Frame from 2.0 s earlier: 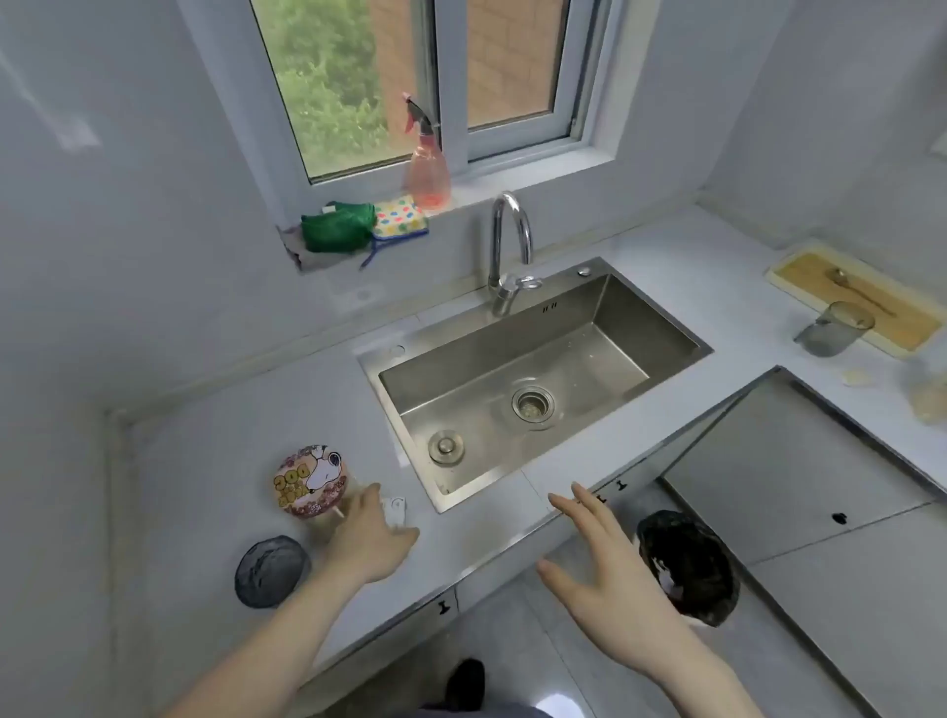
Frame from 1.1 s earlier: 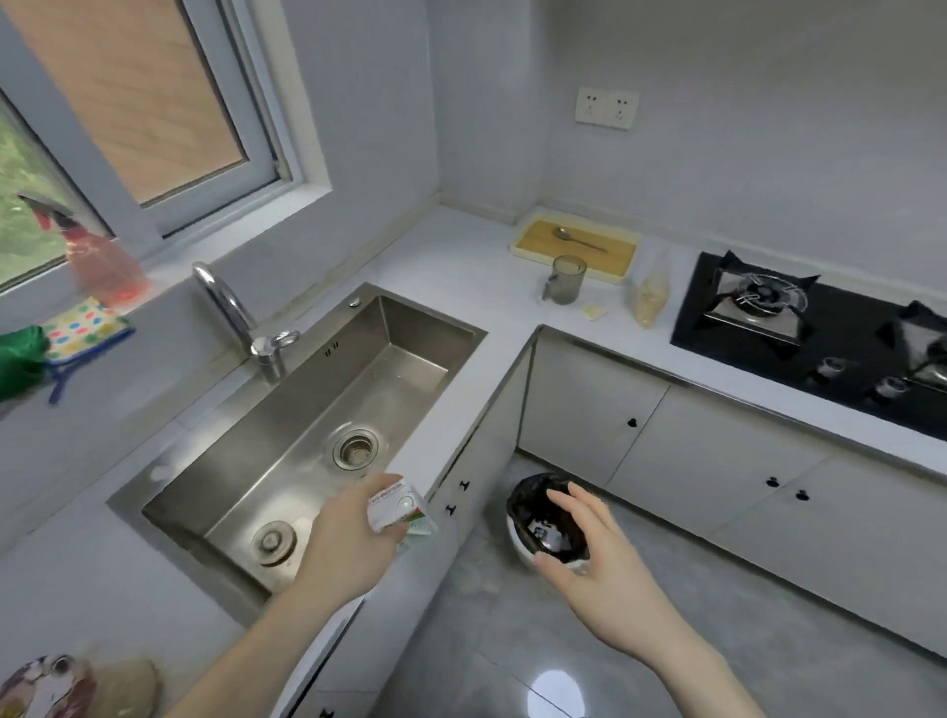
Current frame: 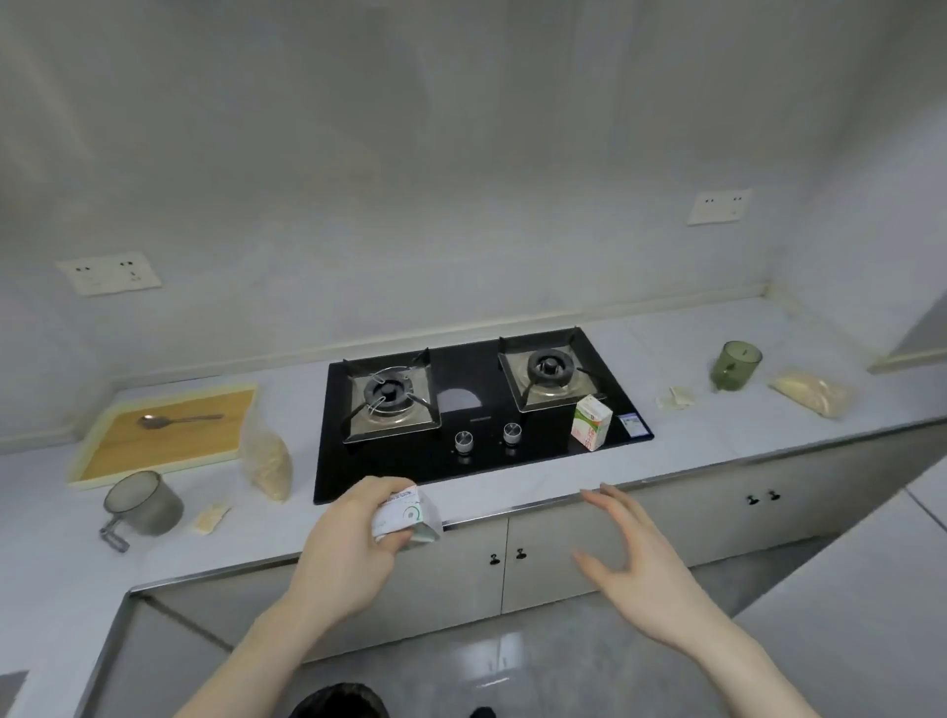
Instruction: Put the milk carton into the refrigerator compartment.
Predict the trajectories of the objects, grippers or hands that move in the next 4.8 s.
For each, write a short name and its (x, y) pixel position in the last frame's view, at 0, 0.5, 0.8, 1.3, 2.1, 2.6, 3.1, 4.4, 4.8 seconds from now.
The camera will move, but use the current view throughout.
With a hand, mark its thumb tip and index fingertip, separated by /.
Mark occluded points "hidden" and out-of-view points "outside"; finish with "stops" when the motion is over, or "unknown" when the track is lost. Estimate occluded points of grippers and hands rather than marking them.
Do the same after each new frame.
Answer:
white and green milk carton: (407, 517) (535, 428) (569, 419) (579, 423) (582, 423) (595, 430) (591, 434) (826, 335) (894, 302)
white, green and orange milk carton: (590, 423) (590, 423) (590, 423) (590, 423) (588, 418) (598, 423) (595, 427) (827, 320) (889, 281)
left hand: (408, 536)/(418, 494) (534, 437)/(542, 412) (565, 425)/(575, 405) (566, 423)/(582, 407) (579, 429)/(594, 400) (580, 437)/(597, 411) (582, 446)/(589, 417) (809, 349)/(814, 310) (888, 308)/(878, 273)
right hand: (577, 554)/(581, 493) (642, 467)/(649, 427) (659, 439)/(660, 408) (648, 434)/(650, 413) (589, 428)/(605, 409) (596, 434)/(614, 414) (596, 433)/(617, 405) (851, 338)/(859, 316) outside

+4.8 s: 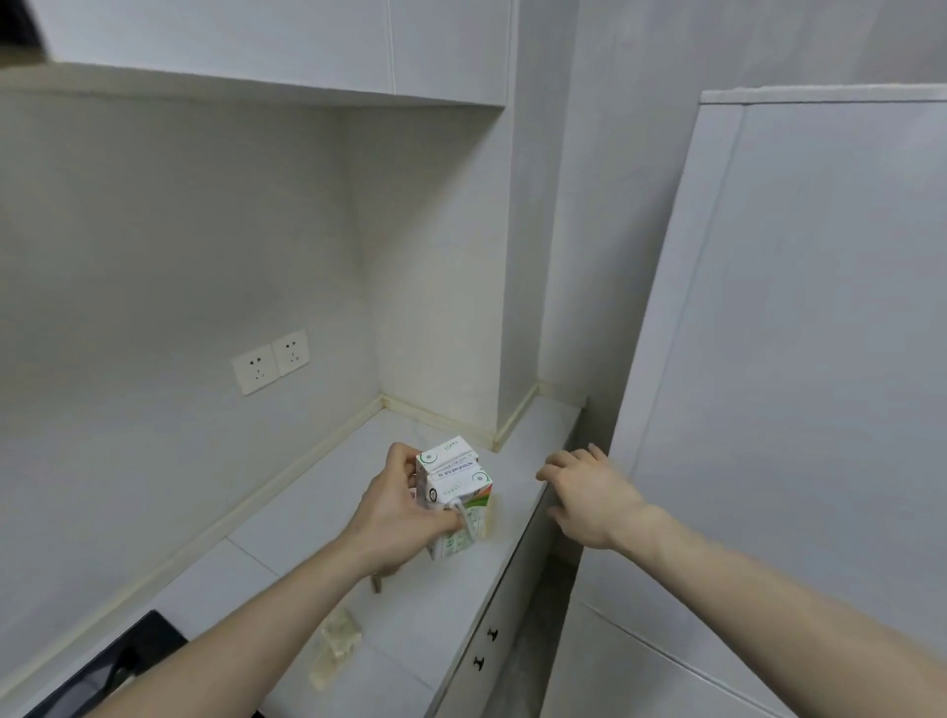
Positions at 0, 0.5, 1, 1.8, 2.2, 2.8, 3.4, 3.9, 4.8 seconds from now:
white and green milk carton: (460, 506) (467, 437) (386, 489) (447, 647) (578, 626) (837, 491) (911, 413) (888, 336) (849, 339)
white, green and orange milk carton: (447, 456) (446, 431) (425, 458) (516, 552) (605, 532) (782, 446) (857, 379) (851, 308) (817, 314)
white refrigerator door: (799, 385) (781, 352) (785, 399) outside outside stops
left hand: (458, 520)/(428, 471) (460, 486)/(433, 437) (425, 520)/(406, 465) (492, 644)/(491, 560) (586, 625)/(580, 541) (775, 526)/(766, 442) (861, 451)/(829, 382) (853, 363)/(827, 308) (806, 353)/(811, 331)
right hand: (553, 504)/(539, 470) (593, 493)/(593, 475) (563, 566)/(571, 556) (590, 687)/(613, 623) (692, 603)/(690, 545) (917, 547)/(913, 508) (880, 460)/(902, 396) (854, 373)/(881, 318) (805, 378)/(823, 342)

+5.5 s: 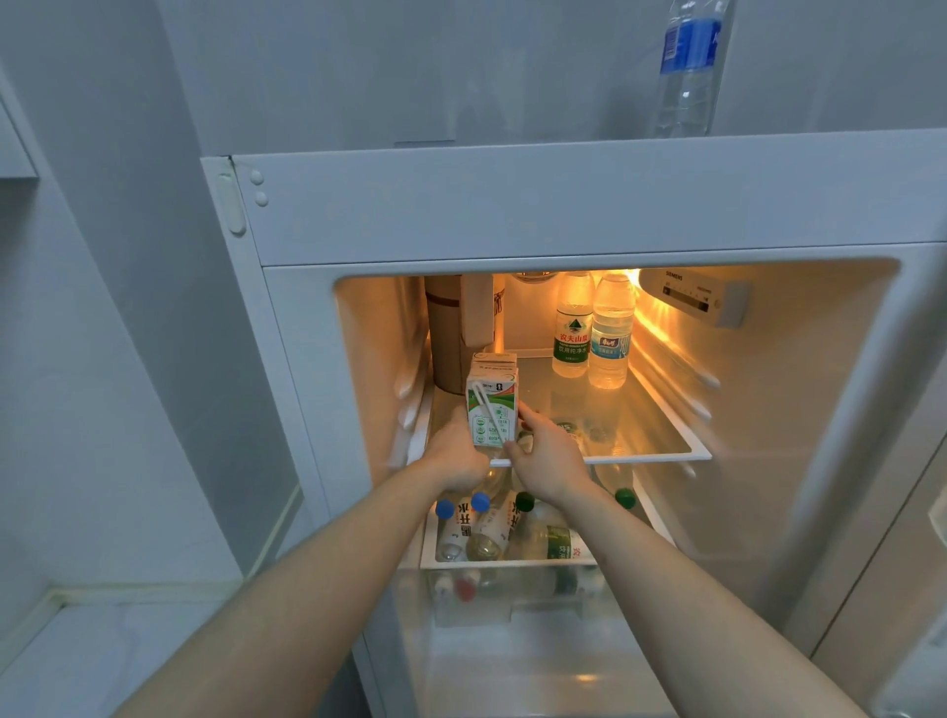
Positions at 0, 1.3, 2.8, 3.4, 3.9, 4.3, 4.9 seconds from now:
white and green milk carton: (491, 410) outside hidden hidden hidden hidden hidden
white refrigerator door: (903, 614) (903, 614) (903, 614) outside (622, 648) (554, 532) (515, 465)
right hand: (504, 442)/(505, 397) outside unknown

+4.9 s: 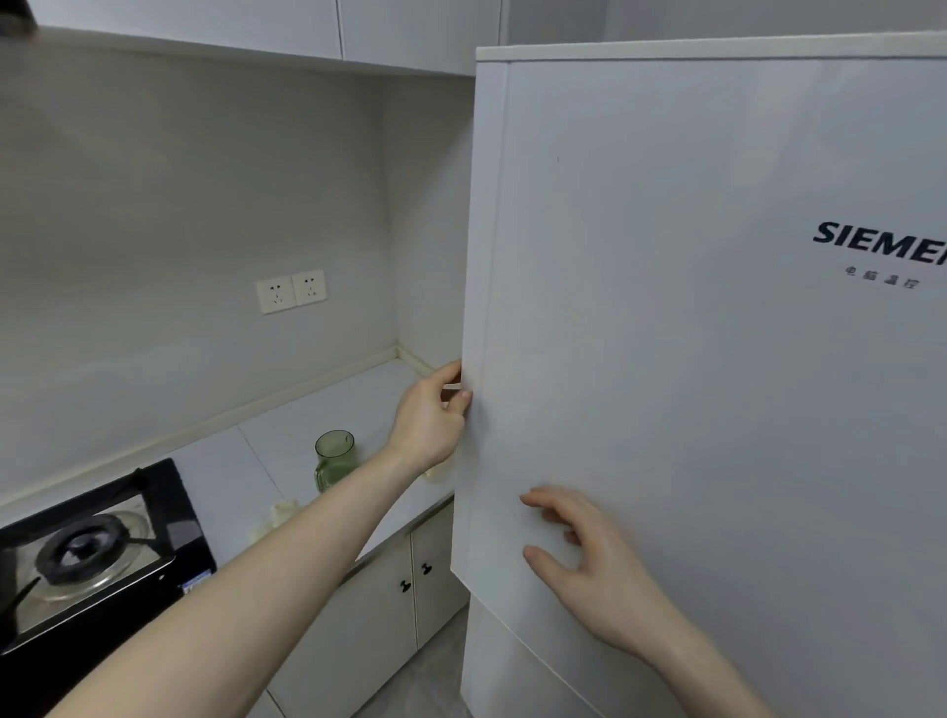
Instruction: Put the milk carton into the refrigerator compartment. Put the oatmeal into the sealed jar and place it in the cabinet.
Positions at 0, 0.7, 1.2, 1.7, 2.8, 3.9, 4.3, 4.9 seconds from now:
white refrigerator door: (703, 378) (708, 362) (642, 352) (642, 352) hidden hidden hidden hidden
clear plastic bag of oatmeal: (410, 456) (410, 456) (410, 456) (410, 456) (417, 453) (252, 472) outside outside
left hand: (461, 390)/(478, 362) (492, 415)/(488, 355) (380, 524)/(399, 474) (195, 594)/(202, 535) (191, 546)/(177, 501) (118, 590)/(97, 545) outside unknown
right hand: (532, 552)/(524, 503) (554, 527)/(553, 463) (482, 540)/(486, 484) (290, 544)/(305, 500) (421, 469)/(424, 474) (234, 414)/(226, 417) outside outside

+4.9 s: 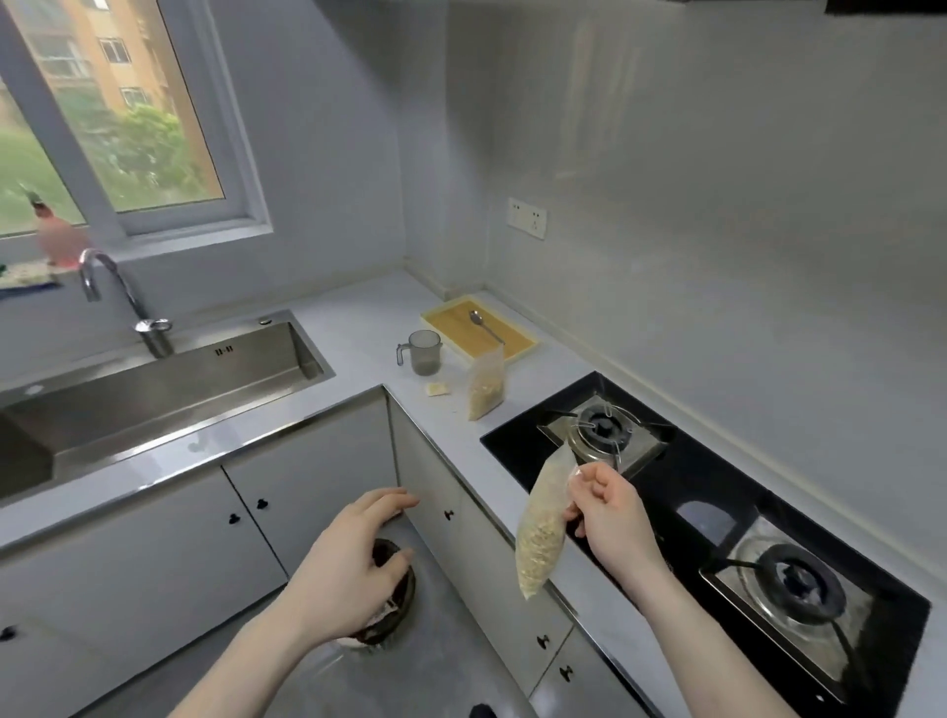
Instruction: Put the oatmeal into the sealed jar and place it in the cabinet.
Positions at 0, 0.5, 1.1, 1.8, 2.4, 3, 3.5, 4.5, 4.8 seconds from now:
clear plastic bag of oatmeal: (543, 526) (503, 416) (499, 394) (486, 387) (474, 381) stops
glass oatmeal jar with cartoon lid: hidden hidden hidden hidden hidden outside outside outside (17, 393)
left hand: (405, 551)/(420, 501) (374, 426)/(383, 391) (360, 390)/(365, 363) (374, 380)/(377, 356) (353, 380)/(355, 357) (144, 447)/(136, 420) outside outside (22, 395)/(5, 368)
right hand: (574, 481)/(567, 488) (520, 386)/(515, 393) (510, 366)/(505, 374) (494, 373)/(493, 380) (442, 368)/(441, 367) (233, 388)/(222, 380) (82, 391)/(74, 382) (126, 384)/(128, 376) (225, 376)/(225, 369)

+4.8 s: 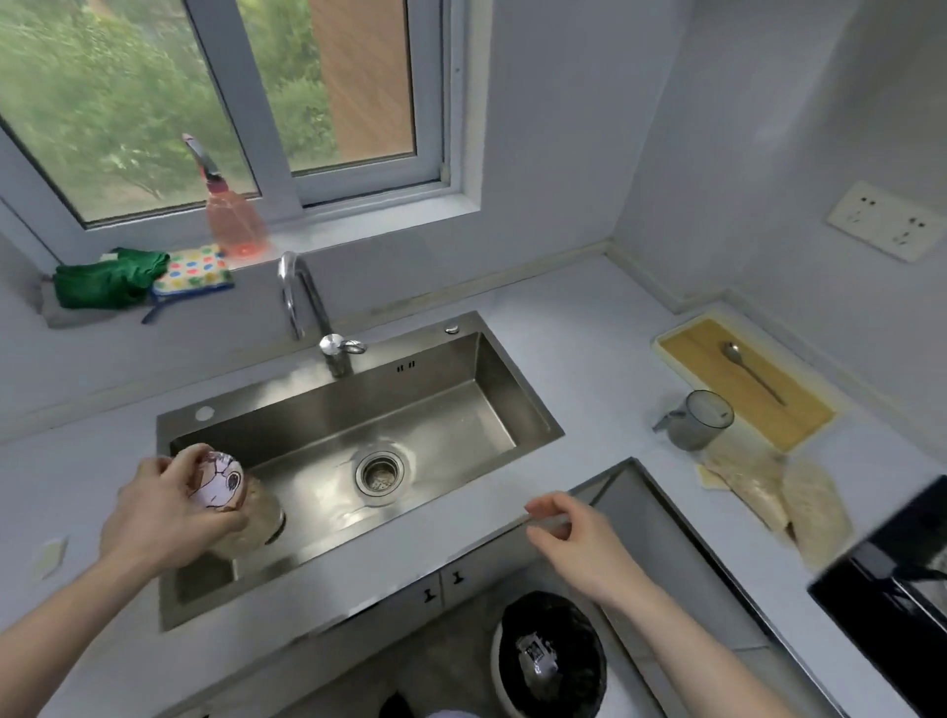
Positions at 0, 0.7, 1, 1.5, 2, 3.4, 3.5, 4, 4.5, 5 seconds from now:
second clear bag of oatmeal: (752, 480) (752, 480) (760, 466) (763, 468) (789, 464) (807, 459) (812, 450) (869, 404) hidden hidden
glass oatmeal jar with cartoon lid: (234, 500) (593, 410) (617, 389) (639, 390) (649, 393) (649, 388) (649, 387) (711, 312) (863, 51) outside
left hand: (248, 519)/(215, 459) (608, 423)/(602, 372) (627, 405)/(628, 362) (640, 405)/(651, 364) (653, 405)/(666, 365) (664, 408)/(654, 362) (664, 404)/(654, 362) (721, 328)/(727, 260) (924, 45)/outside outside
right hand: (531, 527)/(525, 510) (728, 462)/(733, 466) (707, 436)/(718, 455) (736, 458)/(729, 454) (827, 466)/(823, 464) (804, 462)/(847, 455) (788, 449)/(822, 436) (736, 359)/(781, 326) (891, 86)/outside outside

